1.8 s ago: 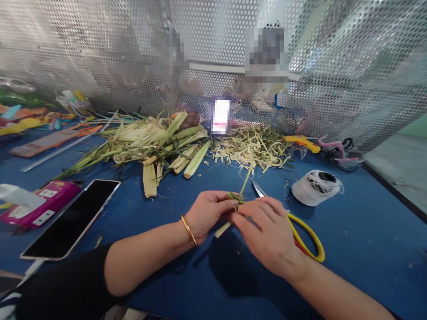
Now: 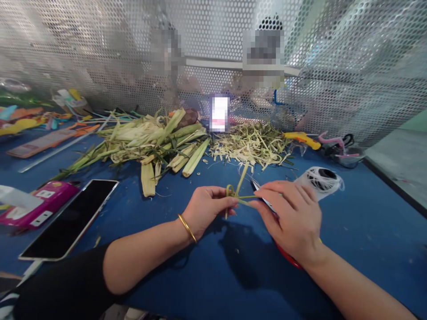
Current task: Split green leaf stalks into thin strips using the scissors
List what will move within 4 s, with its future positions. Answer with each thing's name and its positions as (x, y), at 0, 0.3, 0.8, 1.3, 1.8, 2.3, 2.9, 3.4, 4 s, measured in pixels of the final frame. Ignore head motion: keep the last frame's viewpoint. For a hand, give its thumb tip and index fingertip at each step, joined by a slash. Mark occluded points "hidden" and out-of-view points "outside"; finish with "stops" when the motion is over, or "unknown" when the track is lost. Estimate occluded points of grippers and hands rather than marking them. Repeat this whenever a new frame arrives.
knotted green leaf strips: (234, 195) (232, 194) (232, 196) (237, 198) (242, 207) (250, 222) (238, 208) (236, 203) (234, 201)
left hand: (242, 202)/(239, 202) (241, 197)/(237, 199) (240, 199)/(234, 198) (241, 206)/(237, 204) (236, 213)/(244, 216) (251, 234)/(250, 238) (249, 213)/(241, 221) (250, 210)/(238, 215) (243, 194)/(241, 201)
right hand: (252, 201)/(253, 197) (247, 208)/(243, 208) (259, 191)/(254, 191) (250, 203)/(248, 209) (246, 201)/(240, 199) (252, 196)/(256, 208) (253, 201)/(249, 194) (234, 235)/(224, 227) (232, 242)/(224, 239)

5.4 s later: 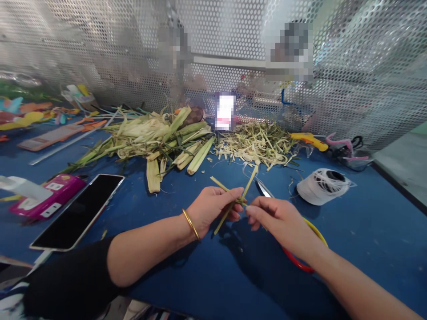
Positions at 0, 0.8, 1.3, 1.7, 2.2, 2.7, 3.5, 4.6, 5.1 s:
knotted green leaf strips: (240, 201) (245, 218) (238, 219) (237, 199) (242, 210) (240, 210) (239, 211) (234, 188) (234, 187)
left hand: (250, 192)/(245, 207) (258, 213)/(252, 224) (261, 228)/(247, 233) (243, 186)/(246, 206) (252, 214)/(243, 220) (250, 218)/(244, 224) (256, 207)/(248, 221) (242, 193)/(241, 187) (240, 191)/(241, 182)
right hand: (245, 205)/(250, 220) (254, 189)/(255, 195) (242, 191)/(249, 205) (274, 170)/(269, 175) (247, 189)/(247, 197) (240, 200)/(240, 208) (251, 191)/(247, 193) (237, 218)/(228, 209) (243, 214)/(233, 215)

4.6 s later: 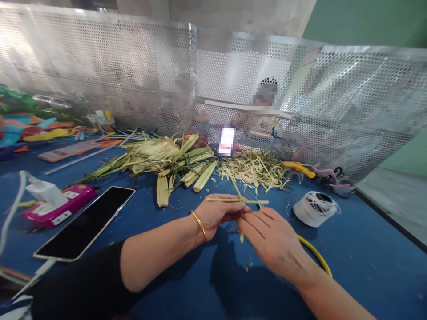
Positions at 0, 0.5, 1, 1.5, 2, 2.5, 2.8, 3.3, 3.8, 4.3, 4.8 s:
knotted green leaf strips: (241, 202) (242, 200) (252, 201) (245, 205) (252, 218) (241, 211) (243, 211) (248, 220) (251, 233) (249, 230) (245, 213)
left hand: (249, 206)/(247, 201) (247, 204)/(246, 197) (240, 199)/(249, 199) (254, 206)/(252, 208) (261, 216)/(255, 226) (247, 199)/(250, 216) (250, 210)/(247, 217) (257, 217)/(253, 227) (257, 227)/(255, 242) (251, 223)/(251, 241) (247, 217)/(254, 220)
right hand: (245, 228)/(236, 222) (251, 223)/(242, 225) (267, 219)/(262, 229) (286, 216)/(261, 216) (258, 202)/(255, 211) (256, 209)/(257, 222) (252, 225)/(261, 234) (254, 203)/(256, 216) (265, 199)/(264, 200) (256, 211)/(254, 216) (256, 216)/(251, 215)

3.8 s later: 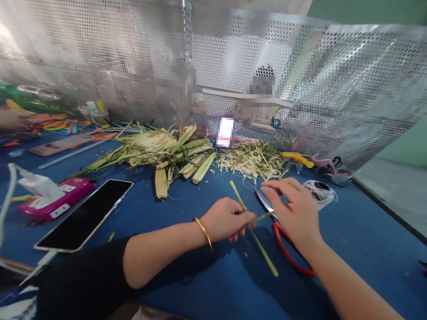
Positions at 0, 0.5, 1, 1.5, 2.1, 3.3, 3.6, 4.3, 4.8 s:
knotted green leaf strips: (250, 221) (248, 218) (244, 202) (241, 200) (243, 200) (236, 195) (247, 203) (239, 194) (238, 193)
left hand: (256, 216)/(254, 230) (250, 212)/(249, 229) (246, 206)/(253, 209) (253, 197)/(248, 204) (260, 202)/(255, 206) (242, 196)/(243, 193) (249, 207)/(255, 208) (243, 195)/(244, 196) (244, 193)/(241, 193)
right hand: (264, 188)/(263, 189) (255, 200)/(253, 205) (255, 205)/(250, 204) (247, 211)/(237, 208) (237, 220)/(232, 221) (247, 211)/(236, 212) (255, 197)/(256, 206) (254, 202)/(251, 203) (252, 193)/(248, 195)

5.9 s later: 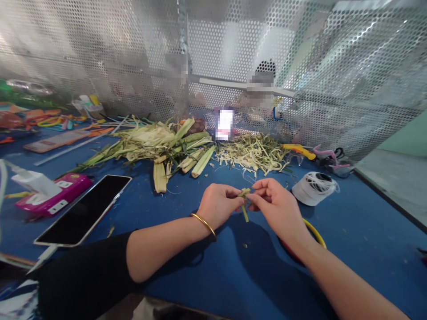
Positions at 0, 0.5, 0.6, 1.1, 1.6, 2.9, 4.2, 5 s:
knotted green leaf strips: (244, 196) (252, 207) (254, 208) (253, 216) (253, 216) (241, 194) (239, 187) (241, 198)
left hand: (244, 201)/(247, 199) (252, 213)/(258, 218) (254, 216)/(259, 217) (269, 227)/(254, 227) (264, 222)/(262, 230) (252, 202)/(245, 205) (246, 184)/(246, 192) (257, 196)/(248, 204)
right hand: (247, 194)/(253, 190) (253, 188)/(254, 196) (256, 185)/(257, 192) (248, 191)/(249, 199) (244, 193)/(247, 202) (235, 214)/(232, 212) (250, 193)/(250, 201) (250, 188)/(250, 195)

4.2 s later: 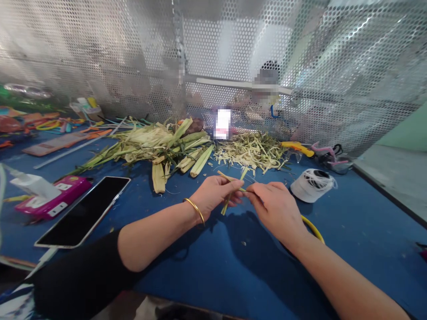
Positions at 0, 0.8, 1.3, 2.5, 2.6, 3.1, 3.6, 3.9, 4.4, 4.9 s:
knotted green leaf strips: (238, 186) (239, 196) (242, 198) (240, 183) (242, 184) (238, 184) (240, 187) (235, 184) (241, 192) (243, 195)
left hand: (244, 182)/(244, 190) (255, 194)/(246, 202) (252, 201)/(247, 204) (249, 184)/(247, 187) (250, 186)/(248, 188) (241, 186)/(242, 182) (251, 189)/(242, 197) (250, 185)/(238, 192) (249, 187)/(249, 195) (252, 193)/(250, 199)
right hand: (248, 192)/(248, 199) (248, 186)/(248, 193) (254, 182)/(256, 194) (238, 201)/(242, 207) (235, 201)/(241, 212) (245, 198)/(244, 206) (246, 196)/(255, 214) (248, 198)/(257, 215) (255, 181)/(251, 193) (260, 179)/(254, 184)

